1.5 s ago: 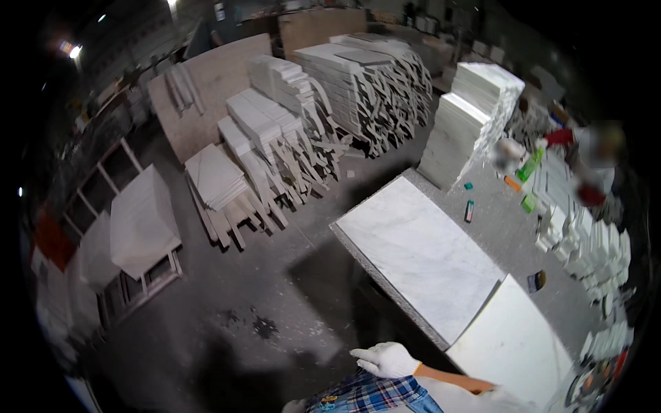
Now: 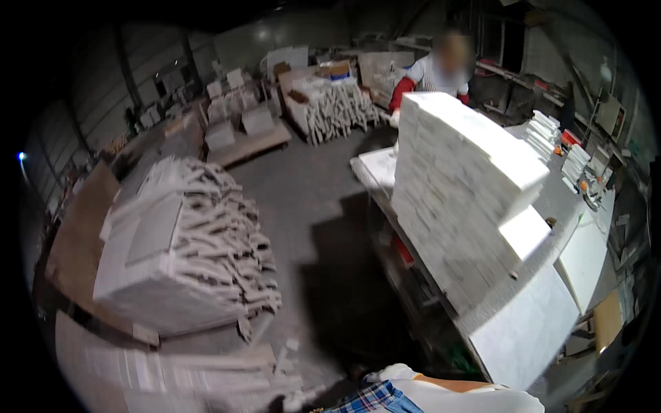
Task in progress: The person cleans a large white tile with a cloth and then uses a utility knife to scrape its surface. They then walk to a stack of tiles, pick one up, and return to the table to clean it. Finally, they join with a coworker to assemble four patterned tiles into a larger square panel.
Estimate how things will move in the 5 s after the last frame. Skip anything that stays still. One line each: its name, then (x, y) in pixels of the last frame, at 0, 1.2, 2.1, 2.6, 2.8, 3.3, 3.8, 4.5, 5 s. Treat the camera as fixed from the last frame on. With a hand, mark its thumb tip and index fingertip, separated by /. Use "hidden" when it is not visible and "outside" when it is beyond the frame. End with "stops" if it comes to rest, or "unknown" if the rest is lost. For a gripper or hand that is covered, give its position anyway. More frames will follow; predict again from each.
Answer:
white marble tile with grey square borders: hidden (459, 147) (459, 147) (459, 147) (459, 147) (459, 147) (459, 147) (465, 177) (460, 158)
left hand: (307, 386)/(309, 389) (274, 197)/(271, 201) (333, 149)/(330, 153) (342, 155)/(343, 158) (375, 147)/(369, 150) (394, 143)/(392, 134) (392, 143)/(388, 135) (414, 150)/(411, 159) (418, 151)/(414, 156)
right hand: (377, 382)/(371, 377) (318, 170)/(321, 168) (411, 147)/(421, 145) (409, 151)/(422, 149) (407, 152)/(421, 150) unknown

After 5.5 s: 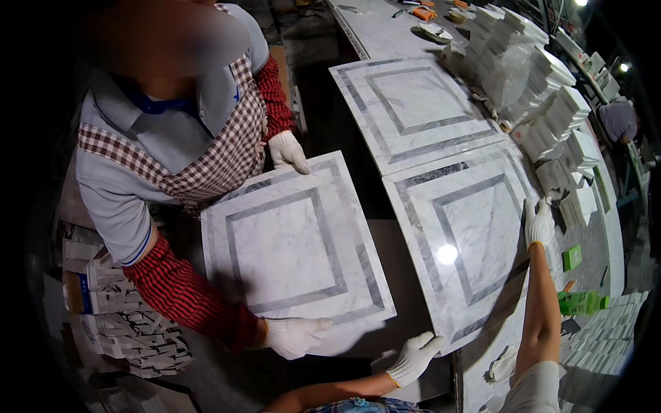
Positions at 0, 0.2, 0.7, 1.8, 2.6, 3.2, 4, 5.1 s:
left hand: (442, 339)/(438, 348) (443, 338)/(433, 349) (406, 203)/(388, 203) (404, 200)/(402, 191) (428, 269)/(423, 264) (434, 266)/(426, 261) (430, 260)/(423, 259) (385, 303)/(380, 285)

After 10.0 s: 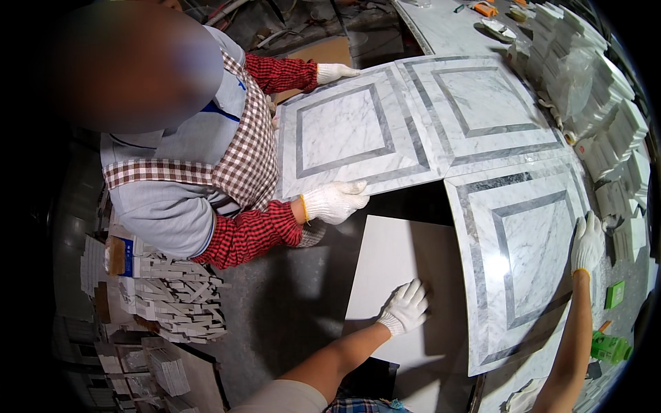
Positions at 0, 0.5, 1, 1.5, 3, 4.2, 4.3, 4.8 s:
left hand: (427, 314)/(431, 292) (427, 314)/(430, 292) (427, 315)/(430, 292) (426, 314)/(429, 292) (426, 316)/(424, 298) (316, 338)/(312, 332) (311, 346)/(307, 343) (320, 375)/(318, 375)
right hand: (584, 219)/(593, 212) (583, 219)/(592, 213) (583, 219)/(592, 212) (583, 219)/(592, 213) (583, 219)/(592, 212) (367, 401)/(378, 393) (369, 405)/(379, 396) outside/(380, 411)

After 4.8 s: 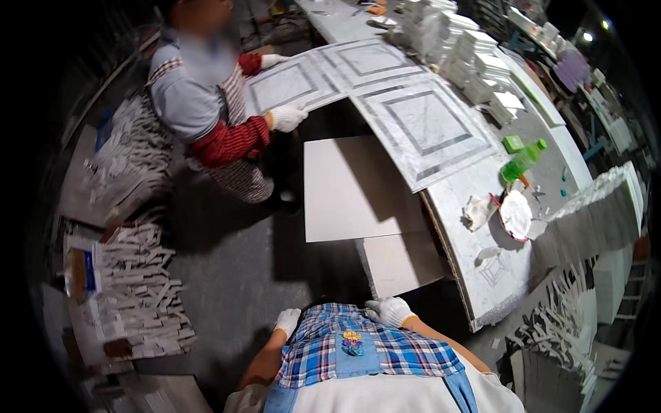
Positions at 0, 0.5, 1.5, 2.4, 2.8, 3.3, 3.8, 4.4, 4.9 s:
left hand: (299, 312)/(298, 317) (297, 301)/(296, 305) (297, 406)/(303, 404) outside outside outside outside outside outside
right hand: (366, 313)/(369, 306) (357, 298)/(357, 290) (255, 355)/(256, 348) (207, 409)/(207, 402) outside outside outside outside outside

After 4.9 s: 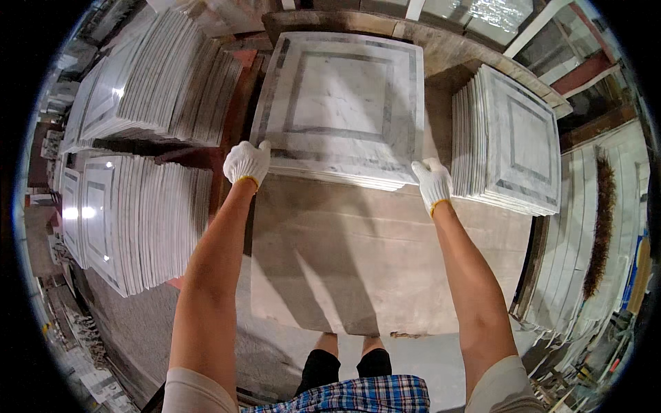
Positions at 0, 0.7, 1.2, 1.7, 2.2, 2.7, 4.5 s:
white marble tile with grey square borders: (341, 98) (344, 127) (345, 167) (347, 175) (341, 139) (345, 138) (361, 231)
left hand: (265, 144)/(248, 152) (262, 176)/(249, 186) (261, 201)/(266, 205) (267, 198)/(271, 203) (255, 175)/(247, 175) (262, 184)/(249, 190) (248, 229)/(263, 230)
right hand: (414, 163)/(419, 164) (422, 189)/(427, 188) (420, 197)/(419, 205) (421, 189)/(434, 180) (421, 174)/(432, 163) (422, 198)/(426, 194) (453, 234)/(444, 240)

